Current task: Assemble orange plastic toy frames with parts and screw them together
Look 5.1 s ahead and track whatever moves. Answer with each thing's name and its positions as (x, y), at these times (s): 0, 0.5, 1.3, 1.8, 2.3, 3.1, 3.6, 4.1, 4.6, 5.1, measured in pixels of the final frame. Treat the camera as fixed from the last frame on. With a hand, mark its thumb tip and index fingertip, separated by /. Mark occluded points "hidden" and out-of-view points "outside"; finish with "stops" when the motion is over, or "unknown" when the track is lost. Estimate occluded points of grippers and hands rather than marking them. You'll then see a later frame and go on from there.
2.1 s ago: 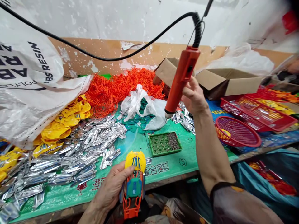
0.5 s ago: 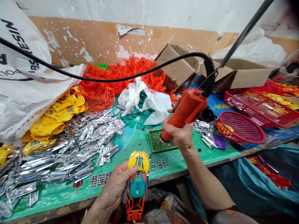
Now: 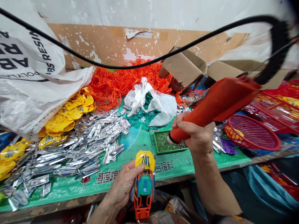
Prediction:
red electric screwdriver: (210, 109) (207, 119) (200, 123) (192, 129) (185, 114) (171, 118) (192, 109) (187, 111) (183, 112) (188, 114)
yellow and orange toy car: (144, 184) (144, 185) (144, 185) (142, 186) (130, 182) (133, 181) (136, 175) (138, 174) (140, 174) (141, 177)
left hand: (147, 164)/(150, 165) (148, 165)/(151, 164) (147, 165)/(150, 166) (146, 166)/(148, 169) (133, 163)/(135, 162) (136, 163)/(137, 162) (137, 158)/(139, 157) unknown
right hand: (177, 121)/(183, 119) (161, 141)/(166, 119) (153, 146)/(155, 138) (151, 149)/(153, 132) (161, 124)/(165, 124) (153, 127)/(156, 127) (159, 125)/(163, 126) (151, 129)/(156, 128) (149, 130)/(156, 124) (151, 132)/(156, 137)

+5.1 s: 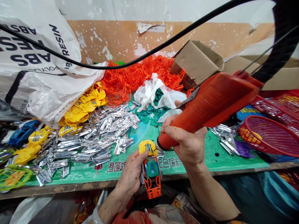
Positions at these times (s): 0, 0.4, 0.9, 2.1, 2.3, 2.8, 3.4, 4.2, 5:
red electric screwdriver: (207, 109) (207, 111) (198, 121) (168, 112) (176, 108) (209, 97) (205, 99) (204, 101) (206, 105)
yellow and orange toy car: (151, 169) (150, 169) (148, 171) (145, 171) (145, 171) (154, 164) (154, 162) (156, 162) (156, 164)
right hand: (165, 125)/(170, 130) (163, 128)/(170, 128) (157, 137)/(162, 137) (154, 122)/(159, 118) (158, 120)/(163, 117) (162, 122)/(169, 124) (155, 123)/(167, 129) (156, 123)/(166, 130) (158, 125)/(165, 129)

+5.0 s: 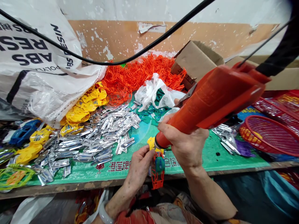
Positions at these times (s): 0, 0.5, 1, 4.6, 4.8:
red electric screwdriver: (209, 104) (213, 108) (206, 119) hidden (215, 109)
left hand: (156, 149)/(159, 151) (157, 150)/(158, 151) (156, 152)/(157, 151) (105, 120)/(107, 123) (117, 108)/(116, 104)
right hand: (161, 124)/(168, 128) (162, 126)/(168, 127) (161, 132)/(169, 135) unknown

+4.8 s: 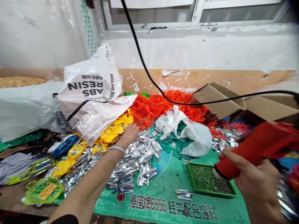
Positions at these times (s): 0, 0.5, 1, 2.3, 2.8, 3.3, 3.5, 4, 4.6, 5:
red electric screwdriver: (252, 151) (261, 148) (260, 148) (268, 127) stops
orange plastic toy frame: hidden hidden (128, 126) (164, 198) (169, 195) (173, 196) (175, 197) (173, 202) (176, 200) (172, 198)
teal plastic window piece: hidden hidden hidden hidden hidden hidden hidden (180, 195) (185, 206) (180, 201)
left hand: (141, 132)/(140, 128) (136, 130)/(136, 127) (129, 124)/(130, 125) (153, 175)/(155, 173) (166, 176)/(164, 176) (177, 185)/(170, 177) (178, 186)/(172, 178) (177, 191)/(169, 179) (172, 189)/(171, 182) (171, 188)/(170, 180)
right hand: (223, 150)/(230, 148) (229, 147)/(235, 146) (228, 148)/(237, 146) (178, 153)/(176, 155) (184, 192)/(176, 192) (185, 199)/(174, 193) (184, 198)/(173, 190) (179, 203)/(176, 190) (186, 210)/(184, 192) (180, 206)/(177, 189)

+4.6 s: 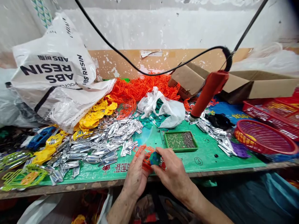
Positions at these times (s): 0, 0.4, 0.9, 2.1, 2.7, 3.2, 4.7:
left hand: (146, 151)/(147, 148) (145, 151)/(146, 146) (145, 151)/(146, 148) (151, 155)/(149, 147) (151, 154)/(151, 149) (152, 155)/(150, 150) (158, 161)/(157, 155)
right hand: (157, 163)/(154, 150) (153, 162)/(149, 150) (153, 161)/(149, 149) (157, 163)/(156, 155) (159, 162)/(159, 153) (155, 163)/(154, 155) (157, 166)/(155, 158)

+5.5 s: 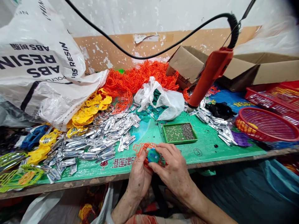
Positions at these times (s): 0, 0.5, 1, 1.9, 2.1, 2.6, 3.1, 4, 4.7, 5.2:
orange plastic toy frame: (148, 154) (149, 154) (148, 154) (149, 162) (150, 168) (152, 164) (149, 157) (150, 156) (154, 157) (151, 157)
teal plastic window piece: (153, 156) (155, 157) (154, 157) (151, 161) (148, 163) (152, 164) (152, 158) (154, 157) stops
left hand: (146, 150)/(150, 146) (148, 152)/(151, 148) (148, 152)/(151, 148) (153, 161)/(152, 153) (150, 162)/(149, 156) (153, 162)/(153, 152) (153, 156)/(152, 149) (155, 156)/(154, 148) (158, 158)/(155, 148) (158, 158)/(156, 148)
right hand: (154, 161)/(153, 152) (152, 160)/(151, 150) (152, 161)/(151, 150) (152, 170)/(155, 154) (154, 177)/(158, 159) (156, 175)/(160, 159) (155, 165)/(155, 156) (156, 163)/(156, 152) (227, 113)/(254, 100) (162, 156)/(162, 146)

